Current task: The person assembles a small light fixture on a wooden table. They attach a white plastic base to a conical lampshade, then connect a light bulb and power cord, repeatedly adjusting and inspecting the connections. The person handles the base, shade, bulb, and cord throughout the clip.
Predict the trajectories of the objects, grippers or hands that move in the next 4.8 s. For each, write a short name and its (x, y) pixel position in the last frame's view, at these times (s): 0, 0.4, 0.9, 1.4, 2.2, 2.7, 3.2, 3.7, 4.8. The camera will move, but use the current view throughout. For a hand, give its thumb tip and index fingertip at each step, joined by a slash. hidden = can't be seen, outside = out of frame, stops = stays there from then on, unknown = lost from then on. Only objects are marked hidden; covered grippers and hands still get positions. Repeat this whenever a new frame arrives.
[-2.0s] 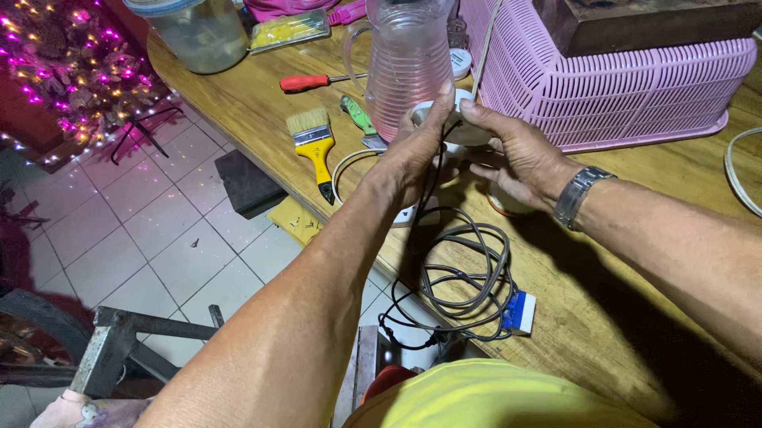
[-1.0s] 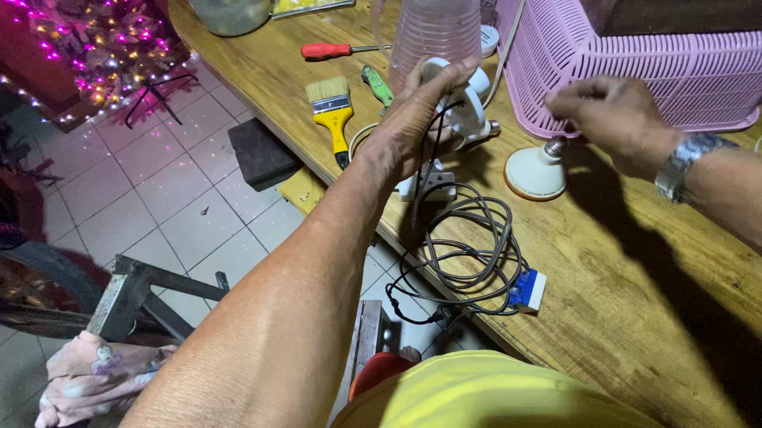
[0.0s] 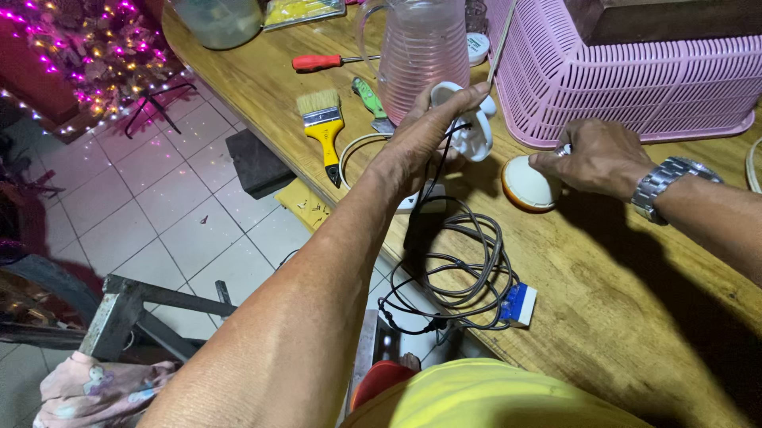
white lamp socket with attached cord: (469, 124) (471, 122) (480, 121) (488, 122) (496, 119) (499, 119) (496, 124) (491, 130) (478, 140)
conical bulb with orange rim: (531, 181) (547, 169) (534, 133) (532, 150) (532, 153) (541, 150) (583, 102) (582, 84) (552, 96)
left hand: (483, 92)/(460, 87) (484, 89)/(466, 88) (494, 85)/(478, 93) (492, 90)/(479, 90) (495, 84)/(494, 91) (502, 83)/(498, 91) (503, 89)/(494, 95) (496, 94)/(493, 101) (465, 93)/(477, 146)
right hand: (535, 165)/(568, 168) (573, 150)/(568, 160) (549, 147)/(529, 163) (533, 184)/(535, 142) (529, 152)/(512, 150) (546, 137)/(521, 145) (598, 85)/(568, 97) (598, 69)/(575, 76) (587, 111)/(551, 68)

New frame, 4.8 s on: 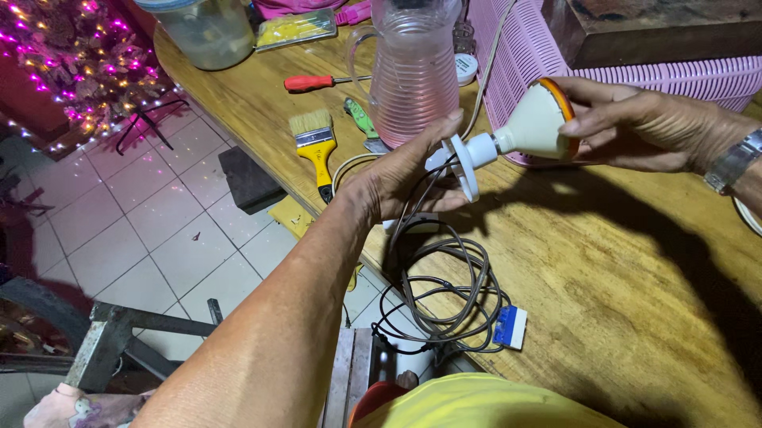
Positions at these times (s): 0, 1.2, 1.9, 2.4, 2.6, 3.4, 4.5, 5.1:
white lamp socket with attached cord: (468, 160) (468, 161) (469, 164) (460, 160) (460, 162) (439, 164) (410, 160) (406, 164)
conical bulb with orange rim: (537, 124) (533, 130) (539, 140) (525, 129) (527, 134) (497, 141) (465, 134) (462, 146)
left hand: (454, 117)/(467, 166) (466, 127)/(465, 138) (474, 142)/(461, 125) (453, 128)/(458, 134) (455, 128)/(457, 137) (428, 129)/(437, 166) (393, 128)/(405, 140) (392, 130)/(407, 149)
right hand: (570, 132)/(534, 91) (566, 110)/(528, 107) (541, 80)/(531, 125) (552, 115)/(518, 104) (556, 106)/(530, 134) (506, 98)/(492, 124) (481, 81)/(457, 118) (482, 115)/(464, 141)

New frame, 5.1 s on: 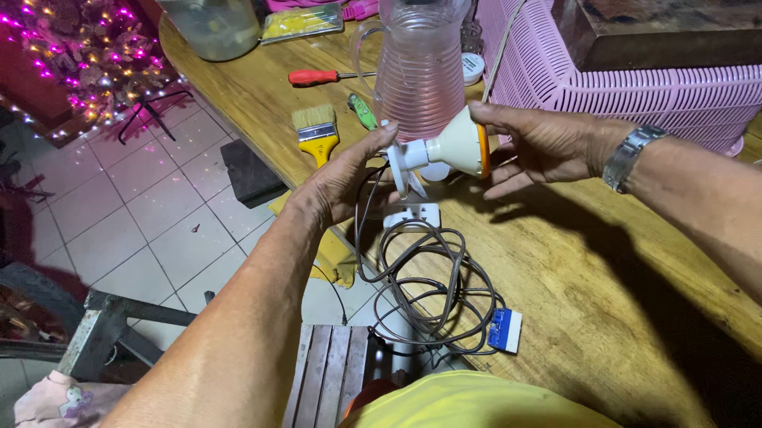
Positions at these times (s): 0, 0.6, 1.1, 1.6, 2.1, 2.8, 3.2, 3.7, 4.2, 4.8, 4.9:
conical bulb with orange rim: (460, 144) (457, 133) (457, 143) (462, 153) (464, 147) (473, 138) (477, 145) (472, 143) (474, 148) (476, 159) (473, 159)
left hand: (389, 126)/(406, 146) (382, 122)/(399, 132) (383, 124)/(398, 147) (389, 137)/(404, 144) (394, 131)/(404, 144) (401, 117)/(415, 139) (407, 119)/(417, 140) (400, 122)/(412, 140) (404, 125)/(410, 146) (411, 131)/(411, 137) (410, 128)/(405, 129)
right hand: (480, 112)/(463, 139) (480, 85)/(455, 113) (487, 134)/(465, 116) (482, 111)/(457, 132) (481, 138)/(464, 115) (489, 124)/(469, 115) (497, 108)/(480, 140) (490, 93)/(472, 129) (499, 125)/(471, 136) (504, 117)/(469, 149) (502, 116)/(466, 150)

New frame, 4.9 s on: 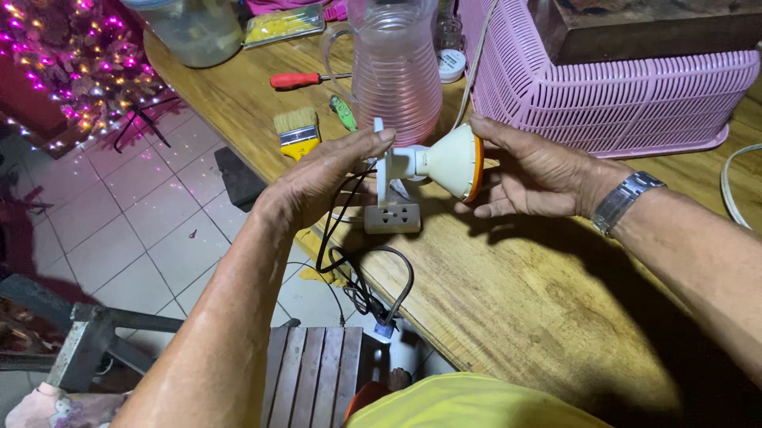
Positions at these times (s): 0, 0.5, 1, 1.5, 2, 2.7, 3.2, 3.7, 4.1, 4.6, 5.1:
white lamp socket with attached cord: (391, 164) (394, 167) (396, 166) (398, 167) (387, 163) (379, 159) (372, 160) (371, 161) (369, 155) (371, 156) (366, 152)
conical bulb with orange rim: (454, 163) (460, 163) (463, 169) (467, 179) (453, 181) (440, 178) (432, 174) (428, 160) (430, 152) (435, 161) (427, 154)
left hand: (385, 134)/(386, 133) (391, 139)/(396, 150) (401, 148)/(380, 128) (406, 167)/(387, 125) (393, 167)/(382, 117) (380, 156)/(381, 112) (372, 142)/(371, 116) (363, 121)/(376, 136) (362, 119)/(368, 126) (367, 129)/(376, 123) (356, 122)/(373, 131)
right hand: (479, 120)/(448, 152) (476, 116)/(457, 156) (492, 106)/(452, 160) (499, 112)/(450, 189) (467, 130)/(434, 197) (457, 129)/(427, 199) (451, 124)/(425, 161) (450, 170)/(447, 120) (497, 83)/(467, 126) (462, 108)/(434, 170) (451, 146)/(441, 132)

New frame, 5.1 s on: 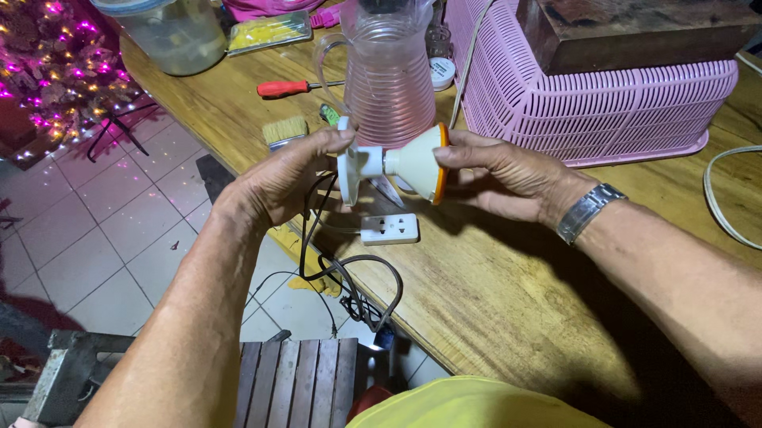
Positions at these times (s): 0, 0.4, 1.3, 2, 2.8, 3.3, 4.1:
conical bulb with orange rim: (419, 163) (420, 163) (422, 164) (429, 167) (428, 162) (429, 165) (438, 163)
right hand: (443, 155)/(431, 140) (467, 99)/(431, 142) (445, 147)/(422, 144) (463, 98)/(415, 144) (446, 184)/(423, 119) (466, 109)/(431, 133) (460, 121)/(439, 140)

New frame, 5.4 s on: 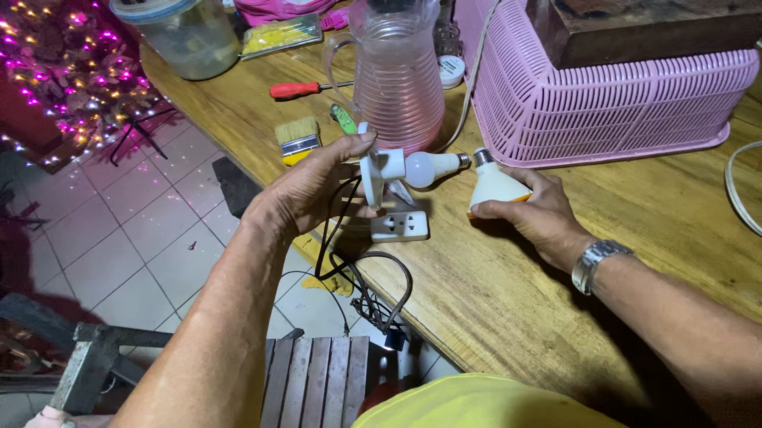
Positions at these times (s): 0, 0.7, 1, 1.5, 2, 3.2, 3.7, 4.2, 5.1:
white lamp socket with attached cord: (379, 168) (381, 173) (381, 172) (393, 151) (403, 141) (438, 152) (437, 154) (421, 147) (400, 154)
conical bulb with orange rim: (497, 189) (497, 214) (497, 213) (506, 190) stops
round white LED bulb: (431, 168) (431, 168) (431, 168) (431, 168) hidden hidden (408, 152) (384, 156) (332, 165)
left hand: (367, 136)/(381, 150) (369, 142)/(380, 153) (367, 145)/(379, 150) (375, 125)/(390, 130) (392, 112)/(401, 139) (376, 125)/(393, 144) (423, 180)/(421, 145) (416, 195)/(420, 145) (349, 155)/(349, 138)
right hand: (476, 214)/(498, 174) (474, 247)/(503, 197) (470, 230)/(514, 174) (462, 154)/(495, 120) (441, 130)/(443, 149) (456, 129)/(440, 135) (458, 130)/(444, 136) (445, 122)/(434, 130) (420, 120)/(402, 143)

